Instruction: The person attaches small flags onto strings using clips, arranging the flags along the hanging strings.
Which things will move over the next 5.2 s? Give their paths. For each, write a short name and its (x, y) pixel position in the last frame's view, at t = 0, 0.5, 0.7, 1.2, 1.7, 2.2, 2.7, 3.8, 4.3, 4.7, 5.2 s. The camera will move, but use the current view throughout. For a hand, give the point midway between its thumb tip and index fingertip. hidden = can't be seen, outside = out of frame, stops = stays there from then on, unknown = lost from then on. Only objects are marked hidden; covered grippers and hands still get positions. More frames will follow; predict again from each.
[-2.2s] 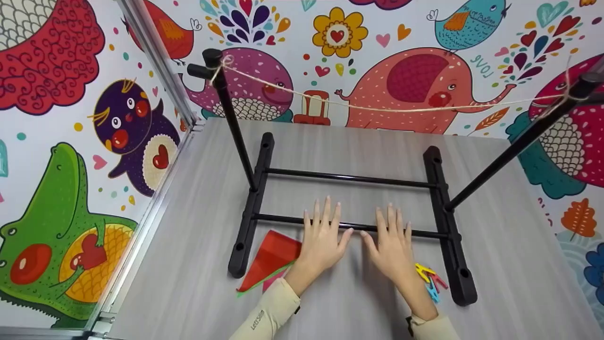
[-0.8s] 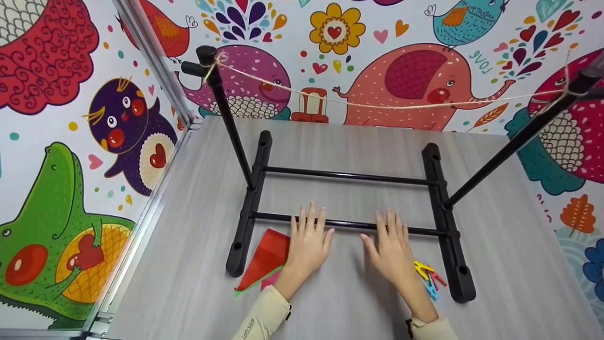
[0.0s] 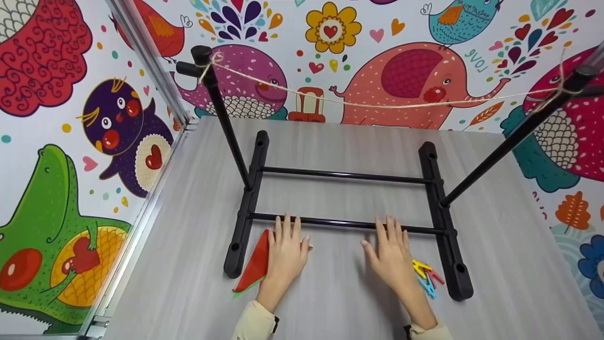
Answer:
red triangular flag: (261, 257) (261, 257) (261, 257) (285, 250) stops
blue clothespin: (428, 287) (428, 287) (428, 287) (428, 287) (428, 287) (428, 287) (428, 287) (428, 287) (418, 276) stops
left hand: (303, 232) (288, 238) (285, 241) (281, 248) (277, 250) (277, 251) (274, 251) (272, 245) (280, 242) stops
right hand: (370, 234) (374, 242) (376, 245) (385, 253) (401, 261) (415, 270) (423, 276) (428, 277) (427, 270) (429, 267) (430, 263)

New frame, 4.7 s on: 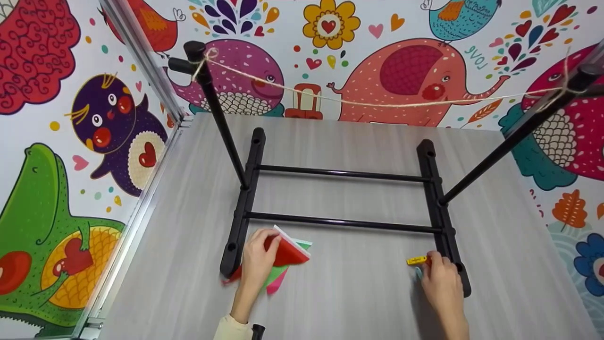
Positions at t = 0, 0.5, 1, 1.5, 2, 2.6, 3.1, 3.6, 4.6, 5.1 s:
red triangular flag: (283, 253) (284, 253) (286, 248) (288, 246) (289, 240) (296, 233) (305, 230) (309, 228) (315, 219) (325, 213)
red clothespin: hidden hidden (428, 254) (430, 256) (430, 256) (423, 251) (421, 250) (424, 249) (429, 237) (431, 233)
left hand: (279, 239) (280, 239) (276, 233) (280, 234) (279, 232) (282, 230) (289, 226) (293, 223) (299, 219) (308, 212)
right hand: (427, 266) (428, 262) (430, 257) (429, 258) (429, 259) (422, 256) (423, 256) (423, 254) (431, 244) (432, 241)

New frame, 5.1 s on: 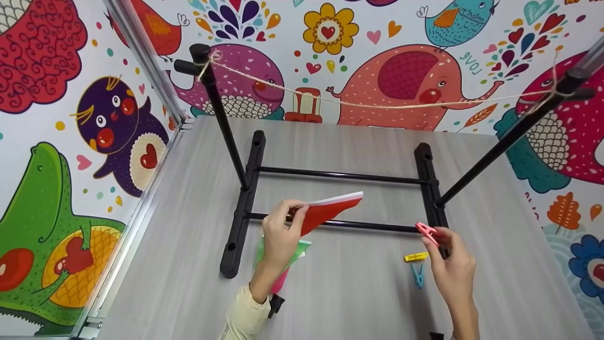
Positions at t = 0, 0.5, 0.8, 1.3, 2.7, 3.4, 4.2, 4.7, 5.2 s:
red triangular flag: (324, 212) (334, 210) (338, 207) (345, 204) (356, 199) (357, 191) (359, 188) (361, 184) (360, 182)
red clothespin: (428, 232) (428, 226) (433, 225) (440, 222) (440, 218) (439, 212) (438, 204) (437, 200) (440, 197)
left hand: (307, 211) (318, 207) (322, 206) (327, 202) (338, 196) (340, 186) (342, 182) stops
right hand: (429, 240) (429, 233) (432, 231) (441, 230) (443, 227) (441, 221) (440, 212) (441, 209) (444, 207)

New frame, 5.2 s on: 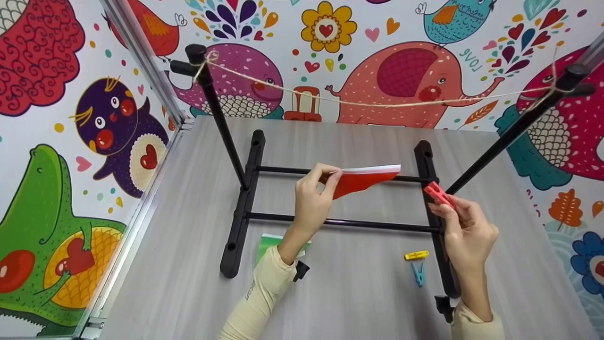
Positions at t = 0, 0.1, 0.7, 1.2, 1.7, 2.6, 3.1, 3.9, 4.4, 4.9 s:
red triangular flag: (359, 181) (359, 181) (360, 179) (367, 171) (377, 165) (391, 145) (400, 131) (414, 127) (421, 122) (429, 119)
red clothespin: (439, 195) (439, 195) (441, 193) (448, 183) (457, 173) (475, 155) (489, 140) (499, 128) (504, 121) (506, 100)
left hand: (341, 178) (341, 177) (342, 174) (350, 167) (358, 158) (373, 139) (384, 127) (395, 120) (401, 116) (408, 113)
right hand: (444, 205) (444, 206) (447, 204) (455, 193) (464, 184) (486, 163) (501, 148) (512, 134) (518, 124) (525, 101)

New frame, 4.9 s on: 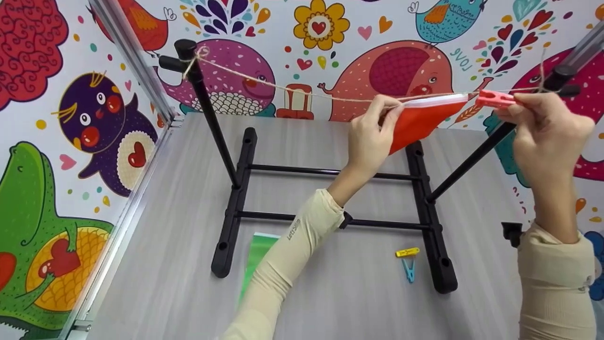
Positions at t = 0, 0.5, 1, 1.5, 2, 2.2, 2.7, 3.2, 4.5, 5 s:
red triangular flag: (421, 118) (428, 121) (433, 116) (433, 114) (430, 114) (430, 114) (431, 114) (432, 116) (434, 120) (434, 120)
red clothespin: (496, 100) (503, 100) (504, 96) (507, 90) (496, 87) (492, 90) (484, 91) (483, 96) hidden hidden
left hand: (401, 112) (408, 110) (414, 106) (410, 103) (410, 102) (409, 103) (412, 102) (413, 103) (377, 124) (353, 149)
right hand: (514, 101) (523, 98) (524, 93) (528, 85) (512, 80) (505, 82) (496, 86) (491, 92) (479, 140) (445, 170)

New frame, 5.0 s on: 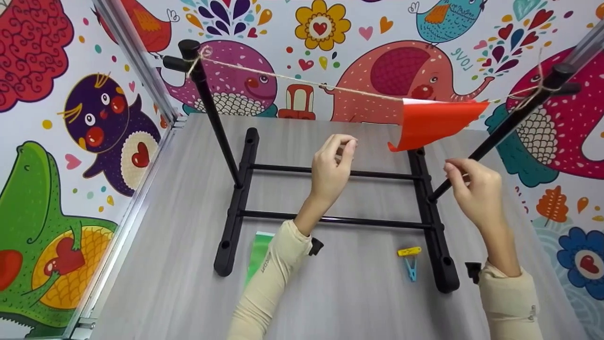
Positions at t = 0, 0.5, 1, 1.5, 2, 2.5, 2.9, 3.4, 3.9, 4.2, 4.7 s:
green triangular flag: (261, 247) (261, 247) (261, 247) (261, 247) (261, 247) (261, 247) (261, 247) (272, 253) stops
left hand: (354, 147) (329, 160) (327, 183) (325, 208) (316, 223) (306, 232) (297, 233) (283, 238) (282, 240) (281, 242) (279, 235)
right hand: (446, 168) (435, 181) (422, 202) (410, 220) (407, 232) (411, 246) (418, 246) (415, 252) (412, 254) stops

